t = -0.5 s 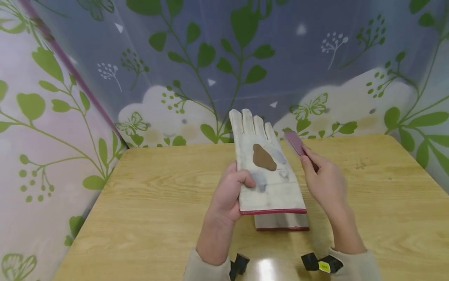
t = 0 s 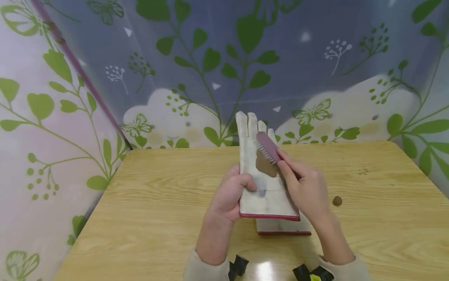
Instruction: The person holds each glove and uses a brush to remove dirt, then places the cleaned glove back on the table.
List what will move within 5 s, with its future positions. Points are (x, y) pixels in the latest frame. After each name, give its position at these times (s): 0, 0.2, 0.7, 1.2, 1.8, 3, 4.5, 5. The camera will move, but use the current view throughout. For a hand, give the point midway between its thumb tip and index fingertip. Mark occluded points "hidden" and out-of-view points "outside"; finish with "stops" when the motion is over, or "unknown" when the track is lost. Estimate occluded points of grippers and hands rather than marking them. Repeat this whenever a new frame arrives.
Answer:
white work glove with gray stains and red trim: (264, 170) (270, 173) (266, 168) (264, 170) (264, 173) (256, 167) (261, 161) (250, 160)
purple scrub brush with white bristles: (274, 155) (292, 152) (279, 153) (257, 164) (264, 162) (255, 163) (294, 149) (261, 158)
brown clump of mud: (265, 165) (269, 166) (265, 164) (257, 171) (262, 170) hidden (259, 155) (250, 160)
left hand: (259, 171) (262, 171) (253, 162) (253, 162) (255, 160) (248, 158) (244, 154) (243, 155)
right hand: (276, 158) (291, 153) (279, 157) (264, 163) (272, 161) (264, 163) (292, 149) (267, 157)

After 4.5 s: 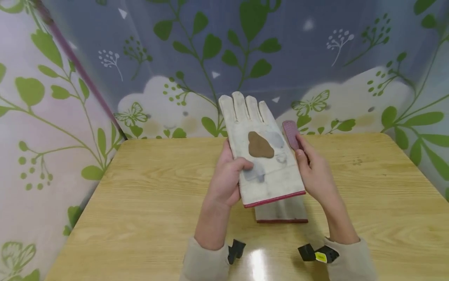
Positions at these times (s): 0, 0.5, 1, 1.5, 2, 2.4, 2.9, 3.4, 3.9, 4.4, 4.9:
white work glove with gray stains and red trim: (262, 152) (251, 151) (255, 153) (258, 150) (254, 151) (254, 153) (252, 152) (253, 153) stops
purple scrub brush with white bristles: (295, 140) (262, 149) (255, 152) (290, 141) (283, 142) (259, 154) (262, 149) (265, 148) (267, 147) stops
brown clump of mud: (260, 146) (251, 151) (255, 148) (259, 145) (255, 147) stops
right hand: (293, 141) (268, 148) (264, 150) (285, 141) (281, 143) (265, 150) (266, 149) (269, 148) (271, 146) stops

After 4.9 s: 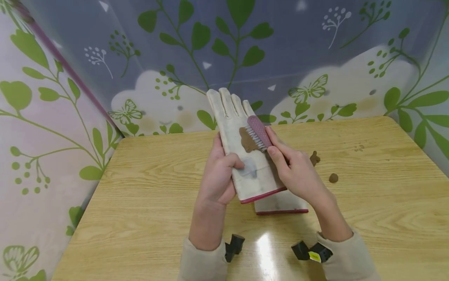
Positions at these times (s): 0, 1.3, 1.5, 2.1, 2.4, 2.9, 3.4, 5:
purple scrub brush with white bristles: (262, 138) (265, 139) (266, 138) (276, 132) (291, 125) (263, 139) (262, 137) (252, 142)
right hand: (266, 138) (269, 138) (269, 138) (279, 132) (290, 127) (269, 138) (266, 138) (260, 141)

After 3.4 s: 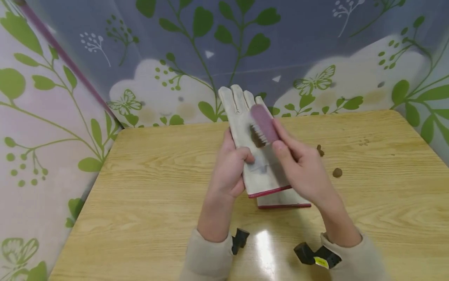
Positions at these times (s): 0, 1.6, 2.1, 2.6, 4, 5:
white work glove with gray stains and red trim: (256, 146) (247, 140) (254, 142) (244, 137) (251, 137) (254, 135)
purple scrub brush with white bristles: (267, 131) (256, 136) (260, 137) (259, 135) (261, 141) (269, 132)
brown clump of mud: (257, 137) hidden hidden hidden (254, 120) hidden
left hand: (244, 137) (238, 133) (245, 135) (235, 132) (237, 132) (244, 131)
right hand: (272, 133) (265, 135) (273, 134) (267, 136) (269, 142) (273, 134)

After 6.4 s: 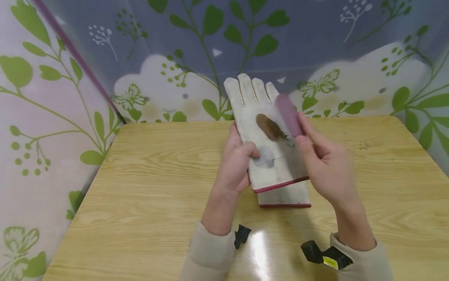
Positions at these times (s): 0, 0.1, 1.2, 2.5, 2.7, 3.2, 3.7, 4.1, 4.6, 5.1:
white work glove with gray stains and red trim: (268, 137) (268, 136) (268, 142) (258, 133) (273, 137) (274, 137) (280, 140) (286, 142) (269, 135) (280, 141)
purple scrub brush with white bristles: (292, 123) (276, 135) (278, 137) (271, 145) (283, 125) (301, 127) (289, 123) (319, 116) (266, 137) (300, 133)
brown clump of mud: (270, 128) hidden hidden hidden (276, 128) (274, 122) (280, 121) (285, 121) (272, 123) (281, 124)
left hand: (253, 132) (254, 132) (254, 134) (249, 129) (266, 133) (254, 131) (272, 136) (268, 137) (259, 132) (261, 134)
right hand: (292, 128) (285, 132) (282, 138) (274, 146) (284, 129) (304, 127) (289, 126) (319, 117) (270, 138) (301, 136)

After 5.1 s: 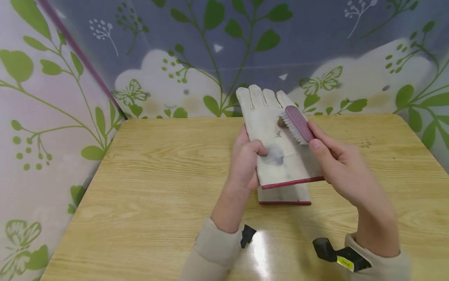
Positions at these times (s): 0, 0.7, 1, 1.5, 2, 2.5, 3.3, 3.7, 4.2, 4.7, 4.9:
white work glove with gray stains and red trim: (281, 139) (276, 129) (276, 124) (302, 150) (310, 161) (319, 169) (305, 170) (244, 154) (226, 167) (230, 168) (233, 169)
purple scrub brush with white bristles: (302, 131) (284, 128) (281, 131) (320, 132) (318, 148) (342, 151) (351, 157) (358, 157) (353, 148) (360, 145) (359, 147)
brown clump of mud: (283, 122) (293, 127) (298, 129) (305, 132) (318, 142) (329, 151) (337, 159) stops
left hand: (262, 131) (270, 128) (274, 122) (290, 140) (292, 146) (304, 157) (293, 153) (235, 141) (211, 159) (210, 167) (213, 172)
right hand: (303, 134) (287, 128) (287, 134) (322, 131) (319, 147) (341, 150) (347, 154) (350, 159) (349, 156) (347, 154) (349, 159)

